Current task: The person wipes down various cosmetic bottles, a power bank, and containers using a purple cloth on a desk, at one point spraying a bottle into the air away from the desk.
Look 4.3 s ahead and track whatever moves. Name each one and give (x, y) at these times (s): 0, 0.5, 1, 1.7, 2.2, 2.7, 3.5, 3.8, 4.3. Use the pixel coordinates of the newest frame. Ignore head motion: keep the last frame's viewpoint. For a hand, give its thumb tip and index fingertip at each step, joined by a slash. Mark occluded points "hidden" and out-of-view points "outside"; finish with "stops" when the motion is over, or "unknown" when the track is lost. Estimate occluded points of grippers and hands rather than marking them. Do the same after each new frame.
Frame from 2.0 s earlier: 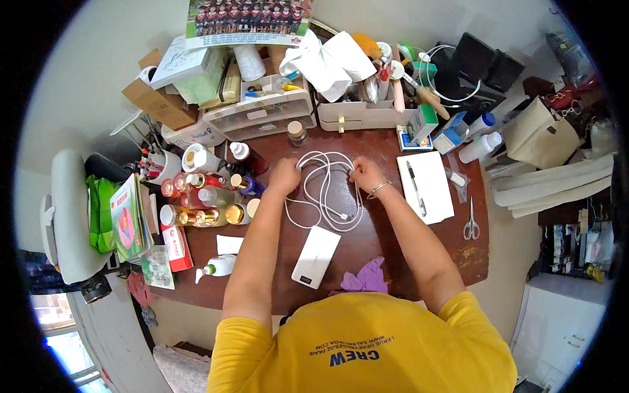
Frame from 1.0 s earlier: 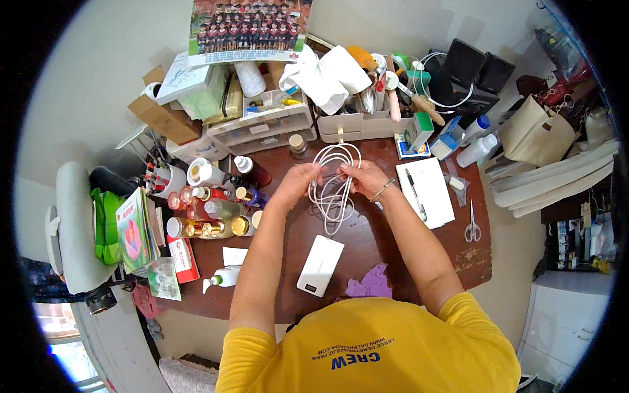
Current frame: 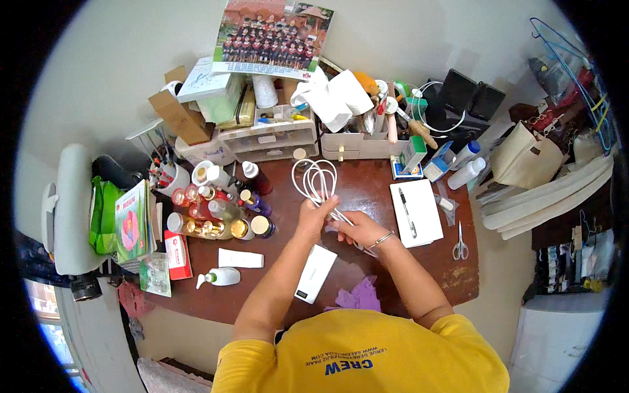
white charging cable: (326, 201) (329, 224) (326, 234) (347, 236) (412, 223) (393, 224) (389, 238) (371, 270) (341, 318)
left hand: (332, 195)/(333, 197) (312, 192)/(320, 191) (311, 205)/(315, 207) (340, 214)/(340, 212) (395, 207)/(398, 203) (395, 208)/(379, 196) (352, 206)/(381, 206) (336, 231)/(353, 231) (288, 277)/(311, 274)
right hand: (332, 225)/(332, 228) (340, 242)/(332, 236) (345, 249)/(335, 242) (363, 255)/(360, 247) (423, 234)/(419, 226) (387, 251)/(391, 238) (390, 256)/(385, 252) (375, 296)/(371, 295) (373, 350)/(365, 344)

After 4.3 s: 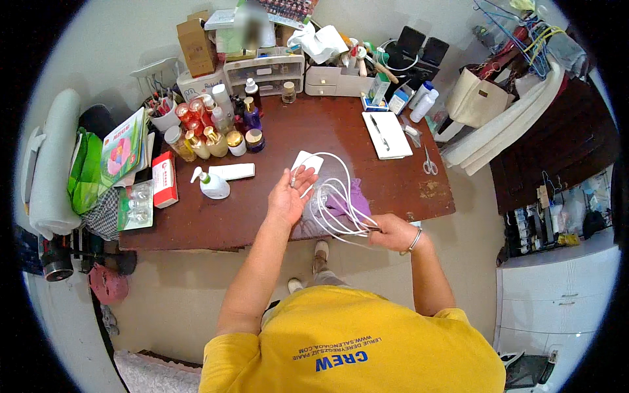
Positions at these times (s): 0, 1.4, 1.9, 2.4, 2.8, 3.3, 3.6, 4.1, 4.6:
white charging cable: (337, 203) (362, 270) (370, 251) (368, 239) (354, 248) (338, 256) (341, 262) (320, 244) (349, 289)
wooden desk drawer: hidden (316, 248) (316, 248) (316, 248) (316, 248) (303, 245) (299, 245) (293, 244) (291, 272)
left hand: (283, 168)/(304, 167) (337, 218)/(338, 212) (336, 222)/(336, 210) (366, 265)/(372, 247) (362, 275)/(365, 265) (301, 249)/(303, 245) (279, 259)/(287, 256) (249, 250)/(264, 240) (256, 279)/(269, 268)
right hand: (374, 234)/(364, 230) (372, 292)/(369, 292) (374, 271)/(370, 269) (373, 240)/(359, 236) (354, 250)/(343, 252) (339, 282)/(336, 284) (330, 263)/(326, 268) (331, 234)/(326, 231) (343, 277)/(339, 276)

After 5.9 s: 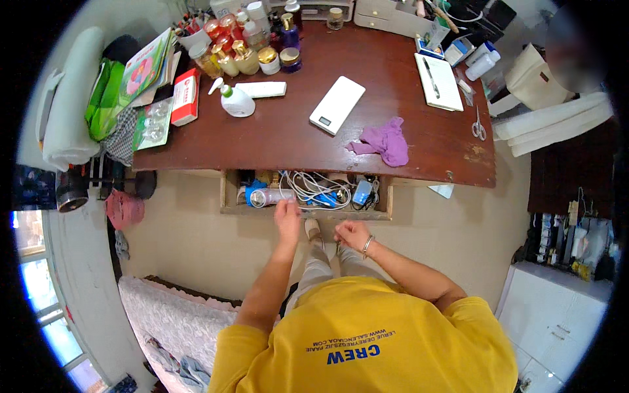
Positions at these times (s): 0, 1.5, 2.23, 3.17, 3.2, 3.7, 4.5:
white power bank: (337, 105) (337, 105) (339, 105) (328, 87) (326, 86) (313, 77) (322, 83)
purple cloth: (384, 141) (358, 127) (376, 59) (417, 139) (402, 136) (355, 136) (392, 44)
left hand: (294, 202)/(296, 204) (321, 142)/(312, 124) (328, 133)/(325, 102) (311, 92)/(330, 92) (305, 90)/(330, 92) (285, 78)/(323, 78) (305, 88)/(323, 93)
right hand: (337, 231)/(335, 231) (344, 150)/(359, 128) (374, 76)/(378, 58) (402, 162)/(408, 140) (392, 159)/(398, 136) (366, 163)/(367, 139) (384, 49)/(399, 46)

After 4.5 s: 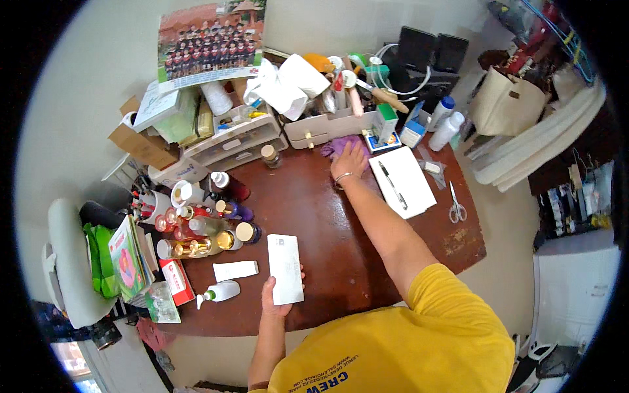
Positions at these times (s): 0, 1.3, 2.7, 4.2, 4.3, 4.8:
white power bank: (285, 269) (331, 161) (329, 150) (338, 135) stops
purple cloth: (342, 148) (331, 258) stops
clear glass perfume bottle: (271, 159) (271, 159) (271, 159) (271, 159) (273, 160) (274, 179)
round beige perfume cap: (267, 151) (267, 151) (267, 151) (267, 151) (268, 151) (266, 177)
left hand: (272, 276)/(291, 260) (334, 199)/(306, 173) (323, 161)/(320, 157) (291, 172)/(272, 167) (283, 167)/(261, 162) (286, 181)/(269, 176)
right hand: (336, 156)/(350, 142) (340, 167)/(339, 154) (340, 168)/(328, 177) (353, 161)/(361, 146) (350, 171)/(354, 158) (319, 265)/(309, 250)

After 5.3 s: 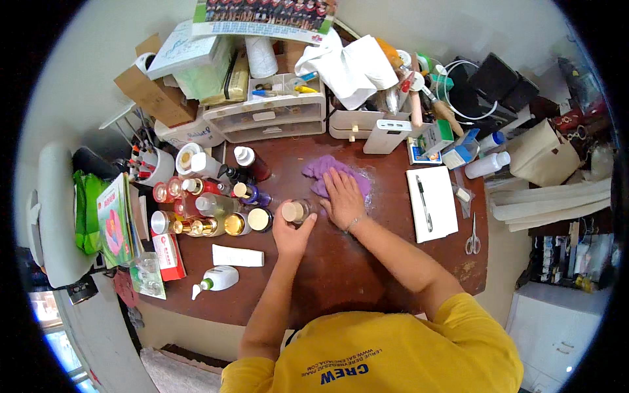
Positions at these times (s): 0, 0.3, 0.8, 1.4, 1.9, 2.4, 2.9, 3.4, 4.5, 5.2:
purple cloth: (334, 177) (325, 149) (335, 164) (359, 257) stops
clear glass perfume bottle: (299, 210) (301, 220) (305, 214) (335, 274) (305, 316) (321, 324) (332, 379) outside outside outside
round beige perfume cap: (292, 211) (292, 221) (297, 217) (330, 272) (301, 318) (241, 325) (301, 374) outside outside outside
left hand: (312, 214)/(291, 199) (313, 226)/(291, 210) (315, 222)/(294, 199) (343, 269)/(332, 236) (316, 296)/(301, 280) (233, 282)/(247, 275) (308, 337)/(319, 327) (355, 379)/(358, 365) (426, 392)/(429, 384) outside
right hand: (325, 199)/(327, 173) (314, 160)/(313, 140) (332, 177)/(333, 155) (338, 270)/(352, 235) (306, 296)/(310, 273) (310, 313)/(322, 286) (334, 361)/(344, 329) outside/(382, 366) outside outside

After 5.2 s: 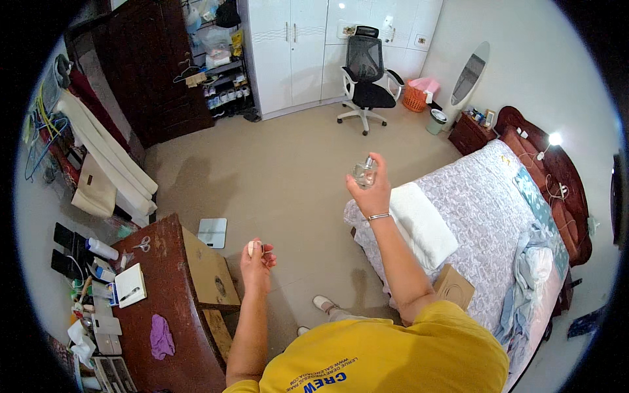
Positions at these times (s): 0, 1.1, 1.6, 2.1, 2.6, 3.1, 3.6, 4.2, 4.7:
clear glass perfume bottle: (366, 173) (272, 166) (264, 207) outside outside hidden hidden hidden hidden
round beige perfume cap: (254, 248) (228, 244) (235, 335) outside outside outside outside outside outside
left hand: (255, 242)/(260, 240) (228, 236)/(228, 235) (232, 327)/(231, 326) outside outside outside outside outside unknown
right hand: (347, 180)/(369, 154) (268, 179)/(263, 147) (264, 221)/(255, 196) outside outside unknown

